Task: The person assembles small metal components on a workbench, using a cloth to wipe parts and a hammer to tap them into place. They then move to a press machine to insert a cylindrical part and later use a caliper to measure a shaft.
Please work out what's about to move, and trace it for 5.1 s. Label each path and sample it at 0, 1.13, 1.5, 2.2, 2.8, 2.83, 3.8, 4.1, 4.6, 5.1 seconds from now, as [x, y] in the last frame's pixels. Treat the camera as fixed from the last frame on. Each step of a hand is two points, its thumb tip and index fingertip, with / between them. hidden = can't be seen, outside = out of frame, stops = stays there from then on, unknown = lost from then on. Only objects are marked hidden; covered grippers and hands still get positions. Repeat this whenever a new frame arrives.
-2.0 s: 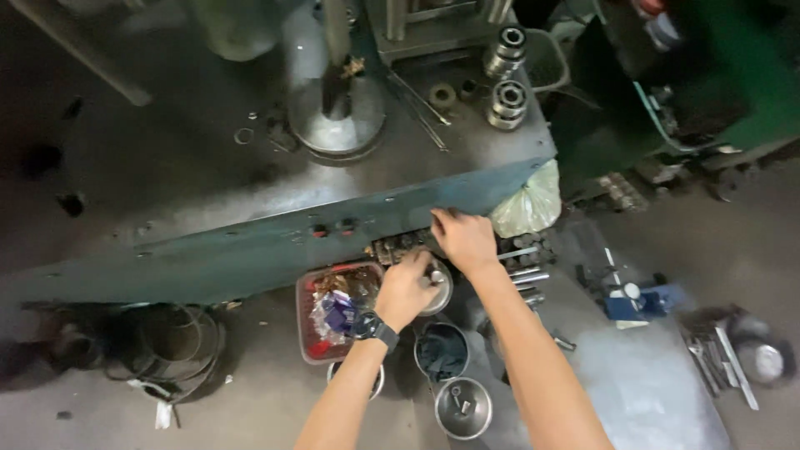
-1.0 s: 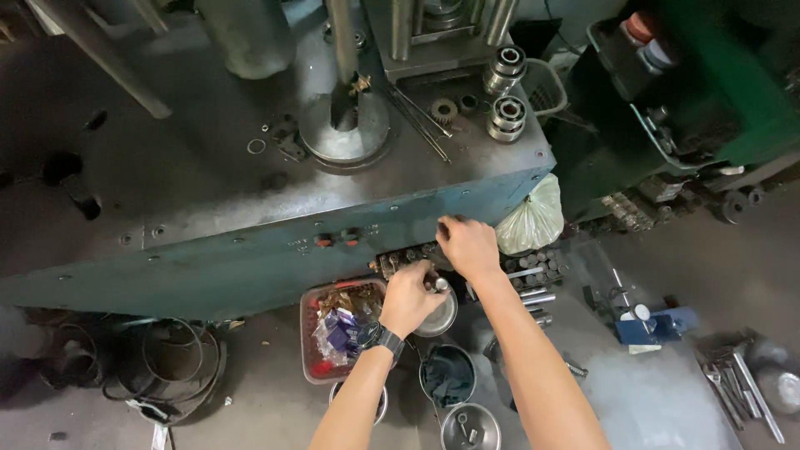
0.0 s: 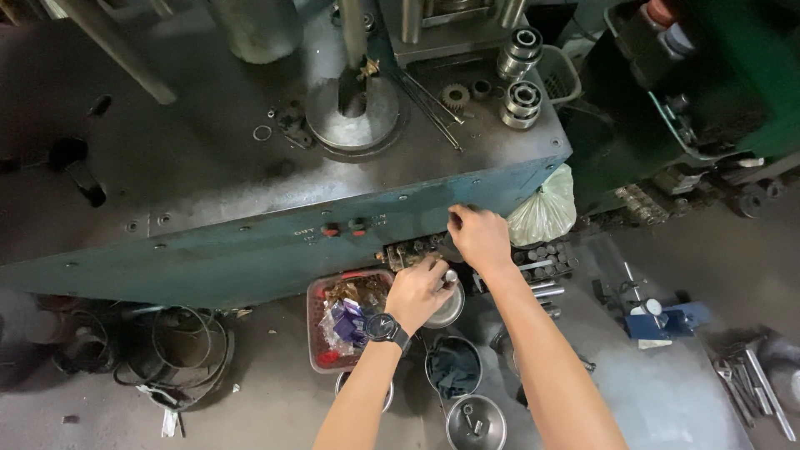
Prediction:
press control lever: [456, 219] [457, 220] [456, 217] [457, 216] [457, 216] [457, 217] [455, 217] [455, 216] [463, 239] [474, 299]
right hand: [450, 218]/[452, 210] [451, 219]/[452, 210] [451, 217]/[452, 208] [450, 216]/[451, 207] [450, 215]/[452, 206] [450, 215]/[452, 206] [448, 216]/[452, 209] [449, 213]/[451, 207] [454, 244]/[469, 239] [476, 299]/[476, 301]

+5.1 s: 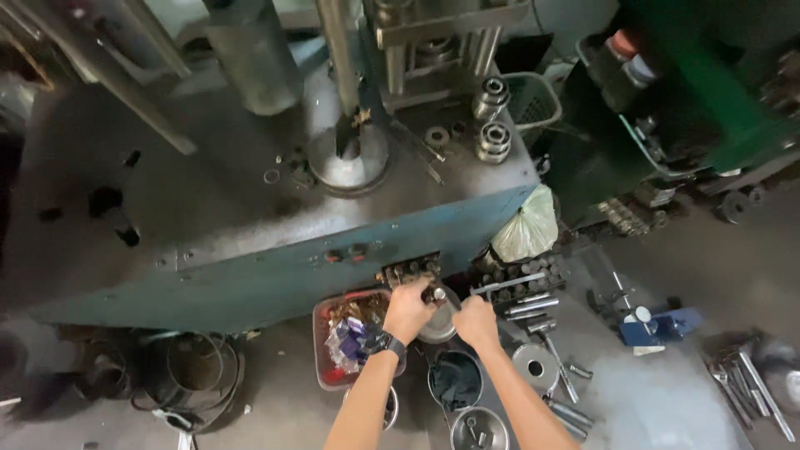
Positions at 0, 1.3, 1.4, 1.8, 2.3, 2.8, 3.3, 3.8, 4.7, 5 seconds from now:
press control lever: [462, 312] [460, 313] [460, 312] [459, 314] [460, 313] [461, 311] [460, 311] [461, 310] [465, 300] [455, 280]
left hand: [440, 301]/[433, 281] [438, 304]/[432, 282] [437, 305]/[431, 282] [436, 306]/[429, 289] [441, 307]/[431, 289] [441, 304]/[430, 291] [439, 304]/[433, 287] [441, 301]/[430, 288] [329, 283]/[351, 278] [367, 148]/[356, 123]
right hand: [464, 312]/[464, 314] [452, 313]/[458, 310] [452, 313]/[458, 310] [452, 314]/[459, 311] [453, 314]/[459, 313] [451, 311]/[460, 310] [451, 314]/[460, 311] [453, 310]/[461, 309] [455, 296]/[460, 295] [440, 275]/[448, 276]

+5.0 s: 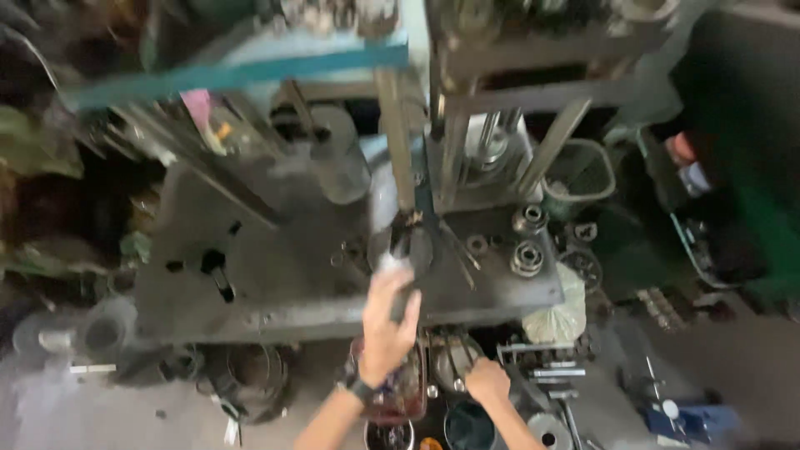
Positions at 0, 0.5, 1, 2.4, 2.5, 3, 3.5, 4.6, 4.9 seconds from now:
steel crankshaft with connecting rod: [490, 150] [490, 150] hidden [490, 388] [458, 434] outside outside hidden outside
left hand: [415, 296]/[409, 277] [442, 54]/outside [446, 63]/outside [392, 391]/[391, 351] [410, 445]/[425, 400] outside outside unknown
right hand: [467, 364]/[475, 365] [492, 161]/[499, 157] [480, 130]/[489, 126] [534, 386]/[516, 377] [506, 427]/[489, 417] outside unknown

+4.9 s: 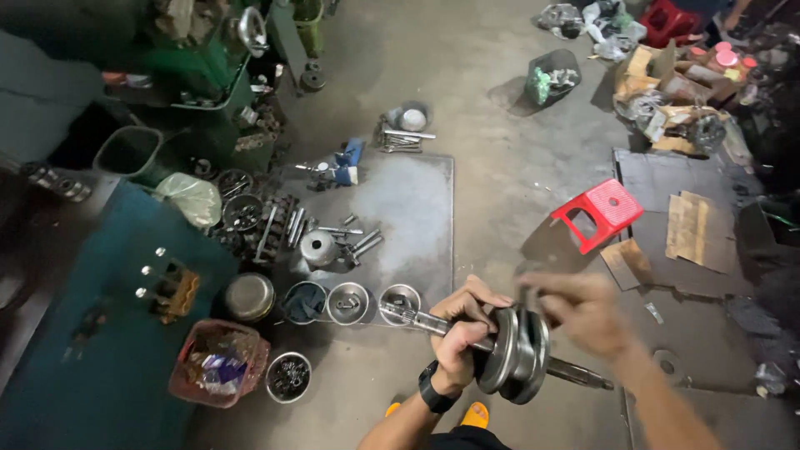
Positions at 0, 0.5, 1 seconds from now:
steel crankshaft with connecting rod: [515, 354] [534, 253] [624, 212]
left hand: [476, 333]/[484, 331] [506, 231]/[511, 236] [609, 183]/[607, 189]
right hand: [550, 317]/[537, 304] [594, 201]/[578, 183] [616, 170]/[610, 184]

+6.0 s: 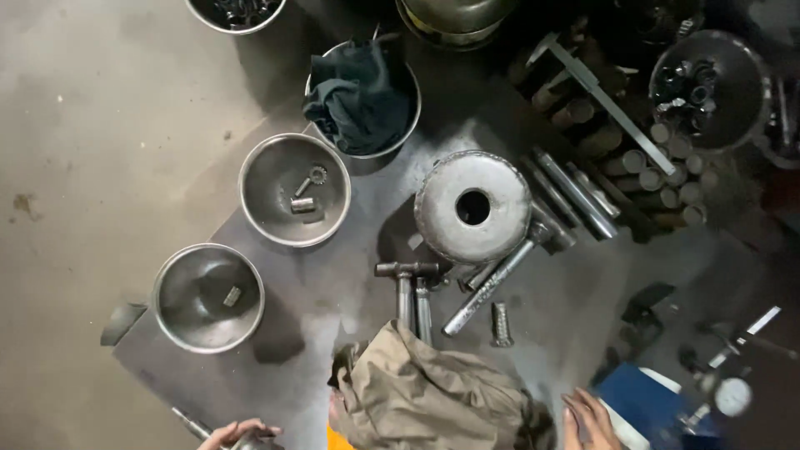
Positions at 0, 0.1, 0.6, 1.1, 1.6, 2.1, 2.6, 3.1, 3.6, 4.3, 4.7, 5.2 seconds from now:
steel crankshaft with connecting rod: [248, 441] [247, 420] [313, 360] [352, 372] [375, 319] [346, 317] [430, 311] [413, 379] [424, 386] [426, 368] [406, 343] [388, 314]
vernier caliper: [602, 100] [602, 100] [602, 100] [602, 100] [602, 100] [617, 85] outside [612, 411] [580, 367] [563, 341] [693, 94] [651, 59]
beige cloth: [431, 397] [429, 389] [422, 377] [454, 393] [459, 385] stops
left hand: [228, 436]/[257, 437] [231, 392]/[266, 394] [274, 321]/[320, 307] [318, 315]/[362, 314] [337, 301]/[377, 270] [302, 306]/[338, 288] [351, 248]/[440, 246] [293, 329]/[403, 299] [302, 333]/[411, 302] [320, 316]/[412, 289] [316, 299]/[391, 285] [303, 297]/[364, 265]
right hand: [561, 406]/[562, 396] [519, 389]/[517, 379] [347, 415]/[346, 409] [390, 400]/[383, 374] [645, 202]/[646, 195] [624, 132]/[634, 114] outside [561, 380]/[560, 298] [523, 368]/[518, 306] [524, 358]/[521, 294] [659, 95]/[693, 66] [626, 62]/[639, 42]

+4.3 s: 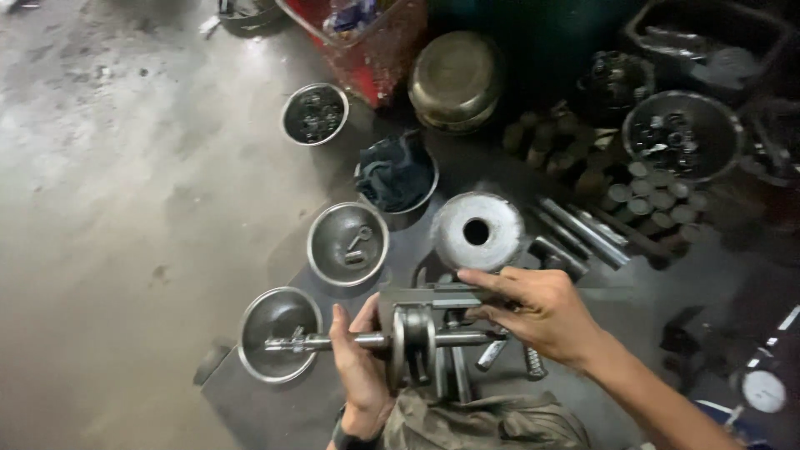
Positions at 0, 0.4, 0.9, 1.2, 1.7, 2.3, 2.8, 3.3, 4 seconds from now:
steel crankshaft with connecting rod: [411, 342] [404, 341] [384, 312] [400, 334] [364, 275] [326, 417] outside [306, 405] [403, 217]
vernier caliper: [488, 296] [583, 134] [570, 115] [545, 130] stops
cylindrical steel stand with notched plate: [476, 235] [476, 235] [476, 235] [476, 235] [476, 235] [457, 241] [459, 222] [469, 191] [460, 196]
left hand: [332, 307]/[397, 288] [333, 310]/[389, 298] [322, 302]/[366, 281] [337, 290]/[402, 285] [331, 318]/[311, 264] [290, 429]/[323, 398] outside/[315, 434] [249, 414]/[285, 372] [382, 203]/[385, 195]
right hand: [473, 320]/[458, 270] [566, 138]/[582, 116] [555, 119]/[560, 105] [453, 276]/[426, 225] [371, 283]/[380, 254] [416, 262]/[419, 243] [479, 234]/[477, 209] [436, 239]/[435, 213] [444, 327]/[444, 308]

